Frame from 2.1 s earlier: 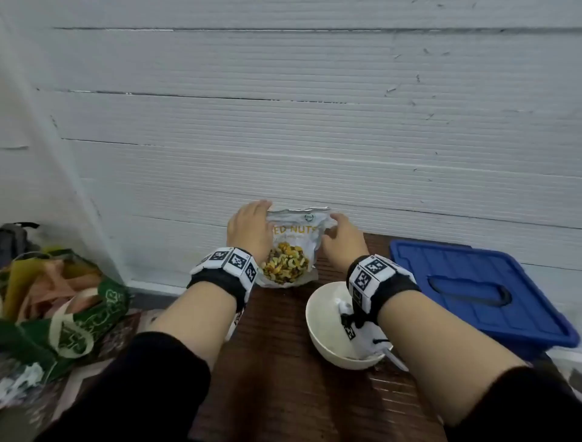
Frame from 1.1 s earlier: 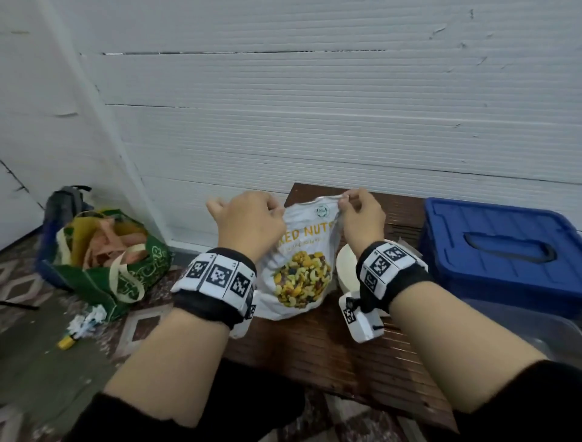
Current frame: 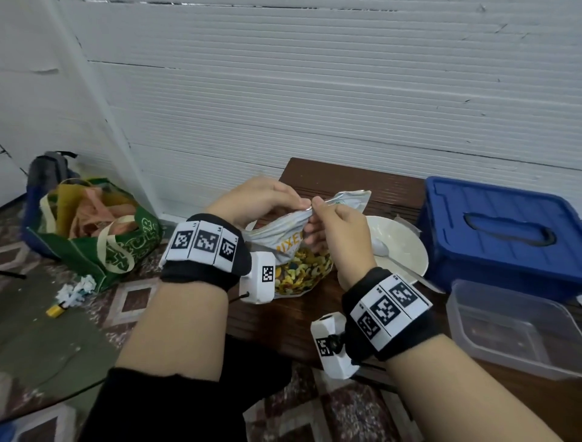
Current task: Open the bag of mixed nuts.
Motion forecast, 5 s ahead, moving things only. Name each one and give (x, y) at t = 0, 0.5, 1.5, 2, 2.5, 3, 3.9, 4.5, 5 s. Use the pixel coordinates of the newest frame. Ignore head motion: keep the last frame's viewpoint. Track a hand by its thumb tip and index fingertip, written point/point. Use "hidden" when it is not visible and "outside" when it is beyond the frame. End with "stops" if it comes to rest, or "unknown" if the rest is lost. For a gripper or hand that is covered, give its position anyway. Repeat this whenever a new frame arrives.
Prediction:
foil bag of mixed nuts: (296, 248) (294, 248) (296, 242) (290, 250) (286, 242) (293, 232) (291, 240) (297, 239) (297, 247)
left hand: (309, 210)/(306, 218) (304, 200)/(301, 207) (292, 183)/(292, 180) (258, 207)/(267, 175) (255, 196)/(254, 177) (270, 175)/(243, 180) (274, 186)/(267, 178) (280, 190)/(278, 186) (268, 206)/(252, 197)
right hand: (315, 200)/(309, 223) (318, 214)/(313, 225) (327, 191)/(335, 179) (334, 186)/(344, 199) (302, 201)/(325, 191) (328, 204)/(333, 181) (321, 199)/(335, 192) (323, 198)/(335, 191) (331, 210)/(349, 198)

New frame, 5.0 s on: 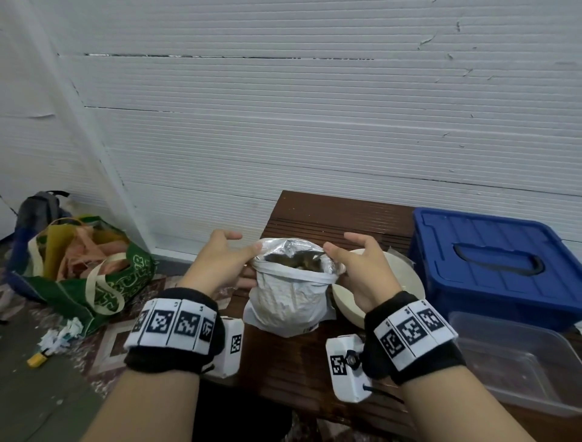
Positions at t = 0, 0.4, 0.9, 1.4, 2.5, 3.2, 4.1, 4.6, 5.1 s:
foil bag of mixed nuts: (291, 287) (293, 280) (294, 281) (290, 284) (295, 277) (294, 280) (296, 283) (306, 287) (302, 289)
left hand: (261, 247)/(244, 238) (253, 261)/(242, 244) (256, 265)/(247, 248) (264, 262)/(259, 255) (270, 249)/(242, 238) (279, 239)/(262, 236) (277, 247)/(269, 239) (294, 233)/(284, 234) (282, 250)/(278, 256)
right hand: (323, 249)/(340, 235) (335, 263)/(343, 242) (335, 260)/(335, 245) (314, 253)/(328, 241) (325, 246)/(328, 248) (312, 245)/(323, 239) (316, 254)/(330, 240) (317, 235)/(316, 225) (333, 249)/(339, 238)

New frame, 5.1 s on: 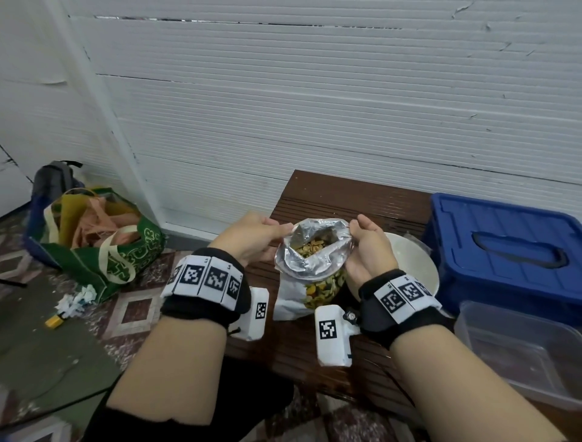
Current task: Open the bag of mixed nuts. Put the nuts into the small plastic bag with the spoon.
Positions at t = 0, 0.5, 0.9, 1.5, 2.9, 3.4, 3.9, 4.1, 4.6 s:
metal spoon: hidden hidden hidden hidden hidden (408, 280) (408, 259) (402, 220) (345, 237)
left hand: (294, 229)/(288, 234) (288, 228)/(288, 239) (287, 232)/(283, 230) (288, 228)/(286, 228) (289, 256)/(296, 223) (301, 224)/(293, 203) (316, 262)/(299, 212) stops
right hand: (346, 231)/(352, 220) (339, 230)/(342, 213) (341, 228)/(349, 211) (340, 231)/(346, 217) (333, 243)/(321, 216) (411, 266)/(405, 258) (425, 263)/(417, 266) (411, 215)/(412, 220) (353, 222)/(350, 229)

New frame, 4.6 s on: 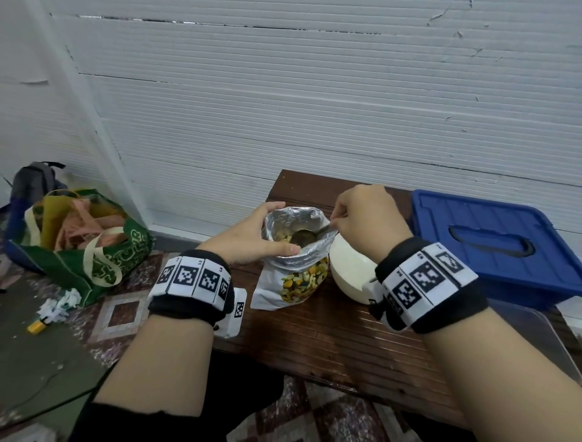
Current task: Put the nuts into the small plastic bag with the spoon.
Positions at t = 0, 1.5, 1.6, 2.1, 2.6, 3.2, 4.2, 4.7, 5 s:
foil bag of mixed nuts: (295, 260) (294, 262) (294, 263) (294, 261) (295, 263) (301, 275) (301, 278) stops
white bowl: (360, 269) (373, 262) (372, 268) (373, 299) stops
small clear plastic bag: (395, 234) (395, 234) (395, 234) (395, 234) (395, 234) hidden (392, 257) (341, 212) (306, 206)
left hand: (300, 252)/(286, 206) (276, 214)/(285, 216) (274, 215)/(284, 217) (273, 213)/(287, 209) (271, 216)/(287, 214) (288, 217)/(282, 232) (291, 219)/(287, 231) (314, 193)/(317, 178) (288, 189)/(286, 185)
right hand: (336, 216)/(333, 222) (348, 282)/(349, 281) (348, 289)/(349, 290) (338, 254)/(343, 249) (317, 238)/(318, 228) (359, 236)/(353, 238) (394, 266)/(391, 273) (355, 209)/(345, 208) (317, 220)/(317, 211)

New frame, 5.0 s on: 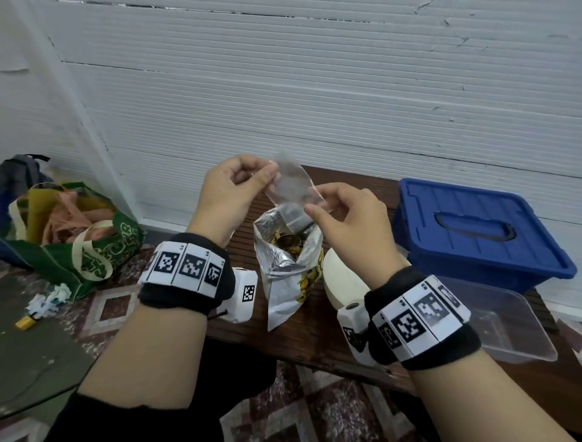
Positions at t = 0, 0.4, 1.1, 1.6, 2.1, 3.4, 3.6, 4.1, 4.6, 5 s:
metal spoon: (298, 236) (298, 236) hidden hidden (315, 216) (317, 221) (327, 218) (339, 200) (321, 201) (315, 189)
small clear plastic bag: (293, 190) (282, 187) (291, 209) (289, 200) (269, 203) (271, 216) (263, 206) (266, 217) (278, 218) (278, 214)
left hand: (276, 174)/(274, 170) (275, 184)/(261, 143) (304, 245)/(311, 183) (309, 231)/(307, 176) (285, 226)/(279, 193) (284, 238)/(282, 205) (280, 232)/(276, 197) (282, 239)/(279, 208) (294, 238)/(289, 214) (301, 229)/(291, 210)
right hand: (304, 204)/(305, 196) (304, 202)/(299, 206) (309, 196)/(307, 205) (318, 189)/(308, 204) (330, 192)/(346, 186) (330, 209)/(323, 217) (359, 201)/(349, 199) (377, 187)/(366, 181) (349, 185)/(341, 181) (343, 171)/(337, 171)

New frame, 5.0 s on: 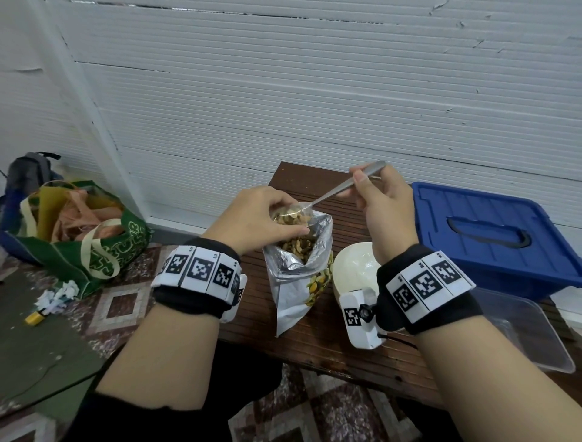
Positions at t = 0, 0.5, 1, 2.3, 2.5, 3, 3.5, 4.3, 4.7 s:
metal spoon: (331, 193) (361, 182) (308, 223) (345, 196) (338, 193) (336, 164) (325, 210) (337, 222) (354, 203)
small clear plastic bag: (289, 217) (276, 197) (279, 203) (289, 217) (289, 214) (284, 197) (275, 199) (274, 200) (270, 203)
left hand: (313, 232)/(303, 213) (301, 212)/(287, 202) (301, 220)/(289, 211) (304, 234)/(297, 213) (312, 230)/(302, 210) (304, 209)/(290, 198) (293, 208)/(282, 201) (294, 209)/(285, 199) (292, 215)/(281, 205)
right hand: (357, 175)/(351, 174) (401, 167)/(395, 164) (320, 214)/(312, 213) (376, 172)/(367, 175) (370, 166)/(360, 168) (365, 145)/(358, 142) (341, 188)/(332, 191) (365, 198)/(356, 196) (391, 177)/(384, 178)

